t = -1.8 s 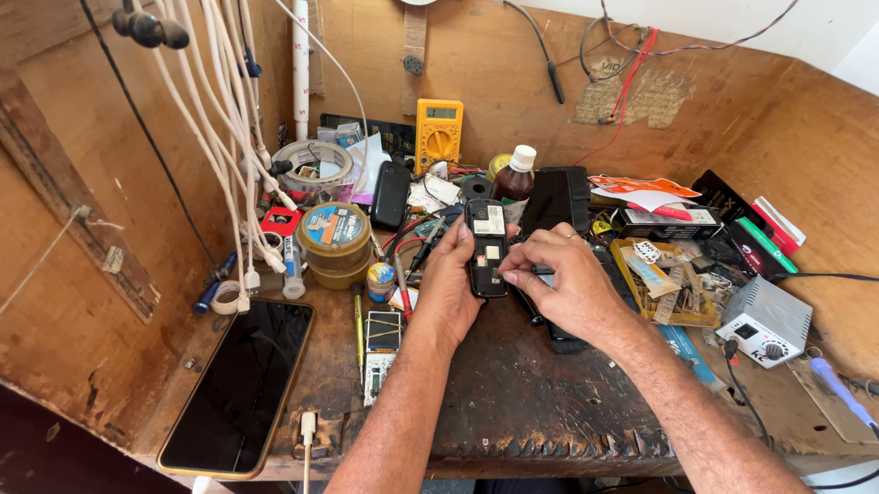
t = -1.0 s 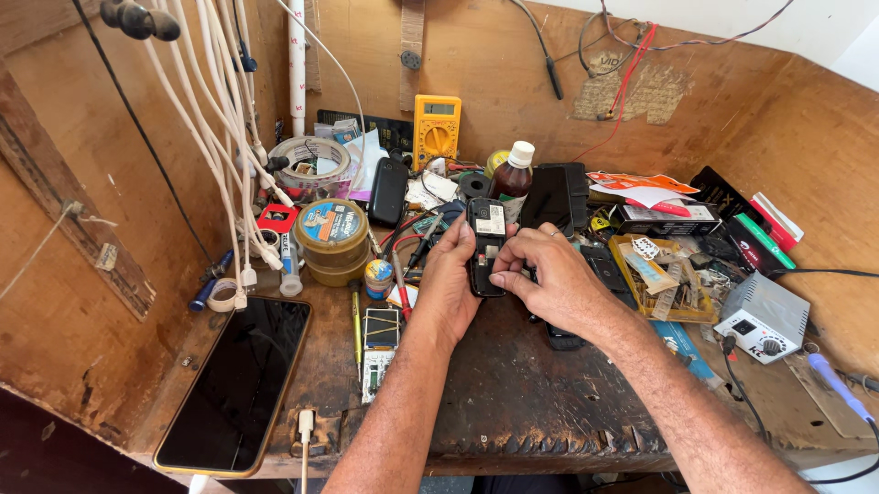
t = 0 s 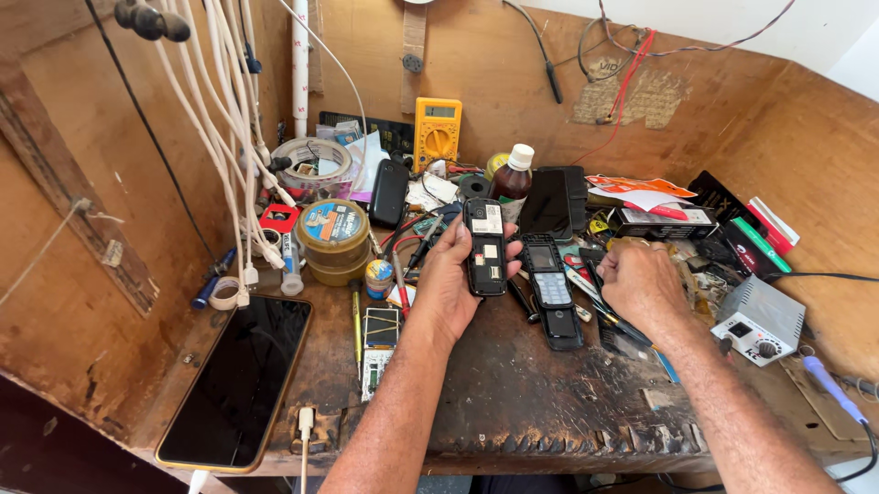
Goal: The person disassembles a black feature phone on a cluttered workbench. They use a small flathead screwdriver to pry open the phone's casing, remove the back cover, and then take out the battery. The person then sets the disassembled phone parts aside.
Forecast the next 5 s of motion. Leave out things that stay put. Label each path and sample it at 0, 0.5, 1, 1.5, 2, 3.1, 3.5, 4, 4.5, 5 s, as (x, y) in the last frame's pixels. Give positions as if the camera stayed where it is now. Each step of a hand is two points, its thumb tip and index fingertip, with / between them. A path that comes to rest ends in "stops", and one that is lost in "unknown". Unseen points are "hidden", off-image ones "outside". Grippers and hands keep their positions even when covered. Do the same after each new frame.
black feature phone with open back: (485, 247) (484, 245) (482, 244) (468, 238) (467, 238) (483, 239) (474, 211) (473, 216) (469, 215) (465, 215)
black precision screwdriver: (522, 299) (522, 299) (522, 299) (522, 299) (510, 279) (549, 242) (542, 187) (539, 169) (516, 187) (497, 195)
left hand: (462, 225)/(487, 209) (461, 223)/(487, 208) (456, 221)/(482, 206) (441, 218)/(462, 201) (440, 217)/(462, 201) (455, 221)/(481, 206) (448, 194)/(470, 177) (447, 199)/(468, 186) (441, 198)/(463, 183) (440, 199)/(459, 181)
right hand: (612, 271)/(608, 274) (626, 298)/(628, 299) (645, 351)/(648, 331) (585, 294)/(594, 288) (512, 302)/(534, 298) (564, 227)/(584, 204) (556, 181)/(579, 153) (521, 189)/(577, 142) (497, 211)/(535, 166) (476, 226)/(501, 177)

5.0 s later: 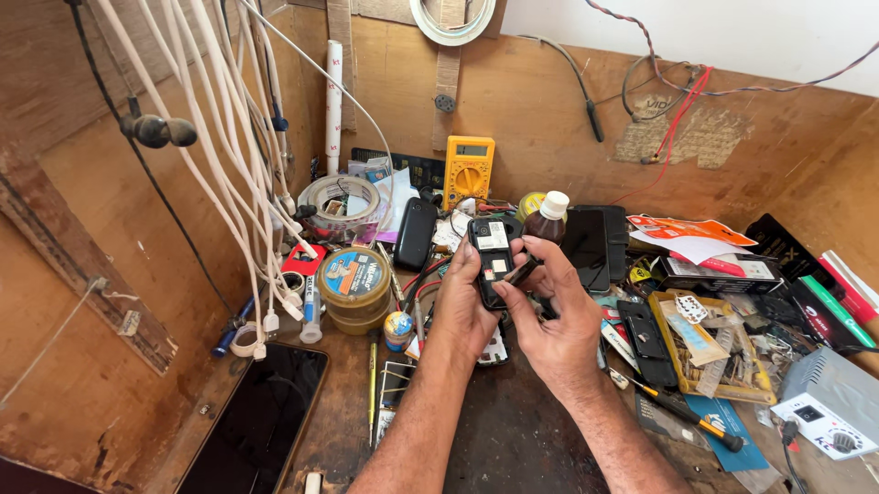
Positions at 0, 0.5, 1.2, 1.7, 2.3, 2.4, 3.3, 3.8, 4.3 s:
black feature phone with open back: (493, 262) (491, 262) (493, 262) (499, 269) (499, 273) stops
black precision screwdriver: (525, 270) (517, 273) (535, 274) (535, 283) stops
left hand: (467, 245)/(489, 226) (464, 245)/(484, 224) (466, 243)/(488, 224) (472, 252)/(494, 232) (475, 254)/(493, 232) (474, 256)/(492, 236) (483, 259)/(503, 238) stops
right hand: (503, 287)/(532, 239) (496, 290)/(523, 243) (518, 281)/(557, 237) (506, 295)/(556, 248) (500, 297)/(545, 253) (501, 298)/(546, 253) (515, 297)/(556, 247) (518, 291)/(549, 238) (512, 303)/(549, 244)

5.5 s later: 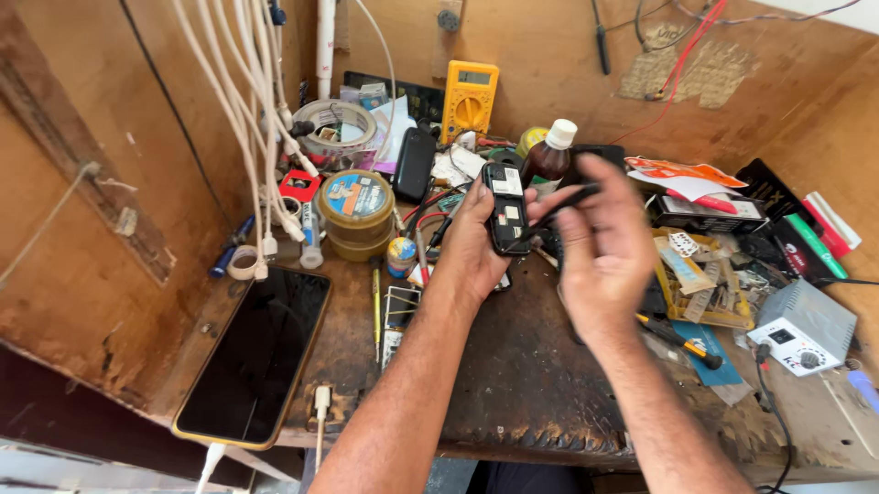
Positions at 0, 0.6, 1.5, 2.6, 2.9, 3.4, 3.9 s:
black precision screwdriver: (560, 209) (557, 209) (553, 208) (543, 207) (542, 203) (541, 200) (582, 199)
right hand: (560, 211)/(582, 165) (558, 207)/(587, 164) (546, 209)/(581, 168) (523, 219)/(555, 167) (532, 214)/(557, 161) (537, 198)/(557, 165) (576, 209)/(621, 155)

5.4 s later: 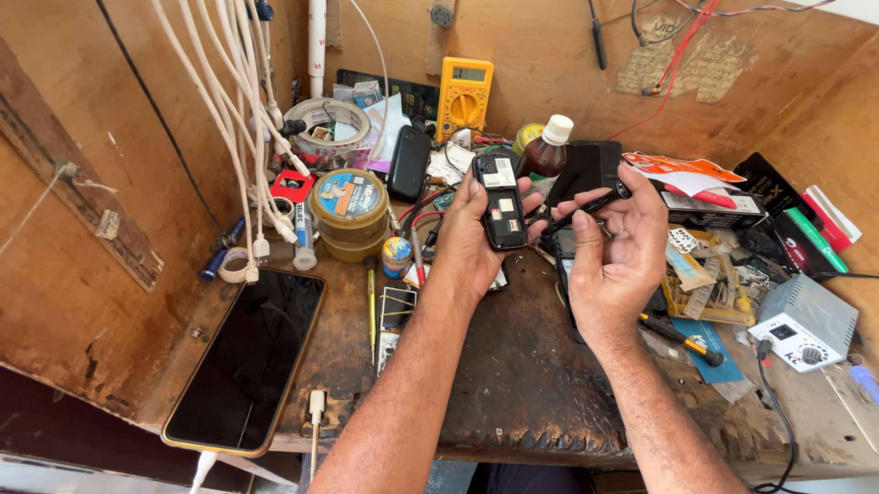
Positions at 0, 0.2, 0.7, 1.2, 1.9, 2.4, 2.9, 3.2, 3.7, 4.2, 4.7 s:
black precision screwdriver: (586, 209) (578, 210) (565, 217) (583, 211) (568, 216) (569, 218) (572, 219) (568, 217) (577, 217) stops
right hand: (579, 210)/(622, 168) (573, 213)/(614, 170) (547, 225)/(593, 176) (561, 220)/(624, 172) (541, 228)/(596, 177) (539, 226)/(597, 178) (552, 230)/(608, 179) (539, 224)/(595, 174) (550, 226)/(605, 177) stops

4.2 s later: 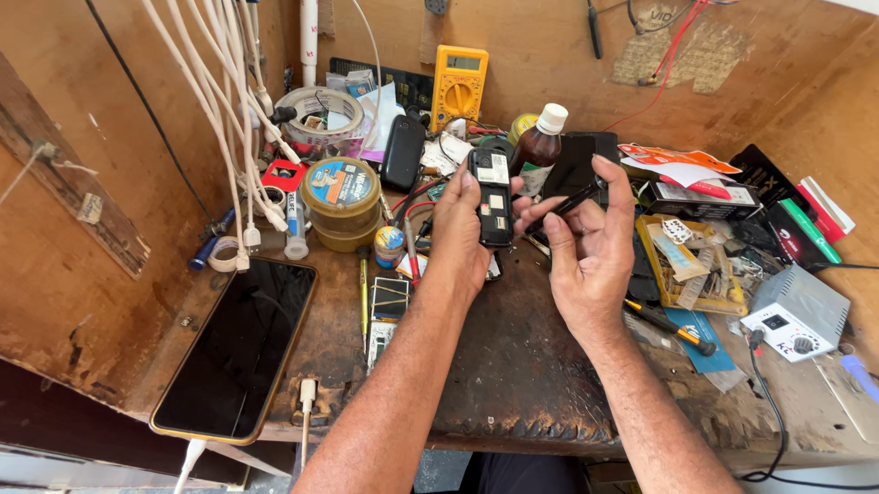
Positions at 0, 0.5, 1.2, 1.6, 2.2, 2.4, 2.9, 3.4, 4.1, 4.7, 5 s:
black precision screwdriver: (566, 204) (568, 204) (571, 200) (565, 204) (562, 195) (566, 196) (562, 208) (556, 220) (594, 215) (583, 213) (601, 216)
left hand: (466, 175)/(483, 154) (470, 176)/(487, 154) (473, 175)/(488, 153) (478, 173)/(494, 153) (471, 174)/(483, 152) (471, 174)/(484, 154) (470, 172)/(486, 153) (473, 172)/(485, 151) (505, 198)/(494, 161) (509, 200)/(492, 157) (501, 178)/(497, 149)
right hand: (546, 218)/(596, 163) (548, 217)/(593, 164) (559, 215)/(597, 165) (548, 209)/(587, 160) (551, 202)/(584, 149) (557, 199)/(590, 148) (572, 204)/(593, 157) (551, 224)/(565, 184) (573, 220)/(636, 177) (563, 219)/(620, 175) (586, 217)/(646, 177)

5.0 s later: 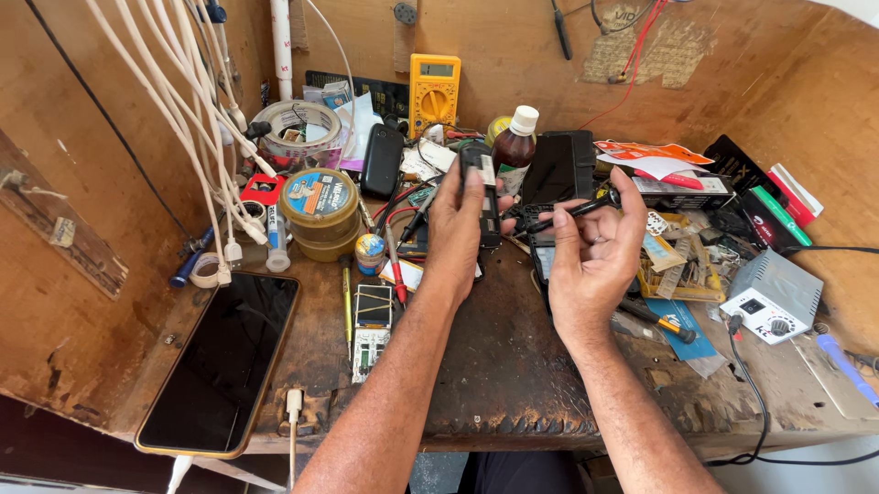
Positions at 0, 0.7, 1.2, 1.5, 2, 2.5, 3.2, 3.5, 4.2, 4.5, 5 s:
black feature phone with open back: (482, 195) (516, 205) (480, 198) (473, 194) (474, 192) (482, 193) (476, 192) (475, 194) (486, 201) (490, 202) (493, 205)
black precision screwdriver: (575, 211) (609, 214) (580, 212) (546, 234) (537, 239) (526, 244) (523, 246) (540, 231) (550, 155) (570, 157) (524, 179)
left hand: (479, 180)/(474, 152) (529, 213)/(517, 164) (468, 177)/(482, 161) (456, 174)/(473, 160) (456, 174)/(473, 158) (469, 175)/(478, 152) (465, 173)/(476, 153) (464, 174)/(477, 156) (456, 174)/(471, 145) (459, 178)/(476, 149) (465, 179)/(478, 150)
right hand: (561, 213)/(615, 171) (594, 209)/(650, 182) (574, 212)/(602, 174) (521, 228)/(524, 221) (511, 240)/(525, 241) (511, 246)/(525, 237) (517, 257)/(523, 244) (526, 233)/(535, 216) (551, 163)/(544, 145) (555, 158)/(585, 134) (514, 182)/(553, 140)

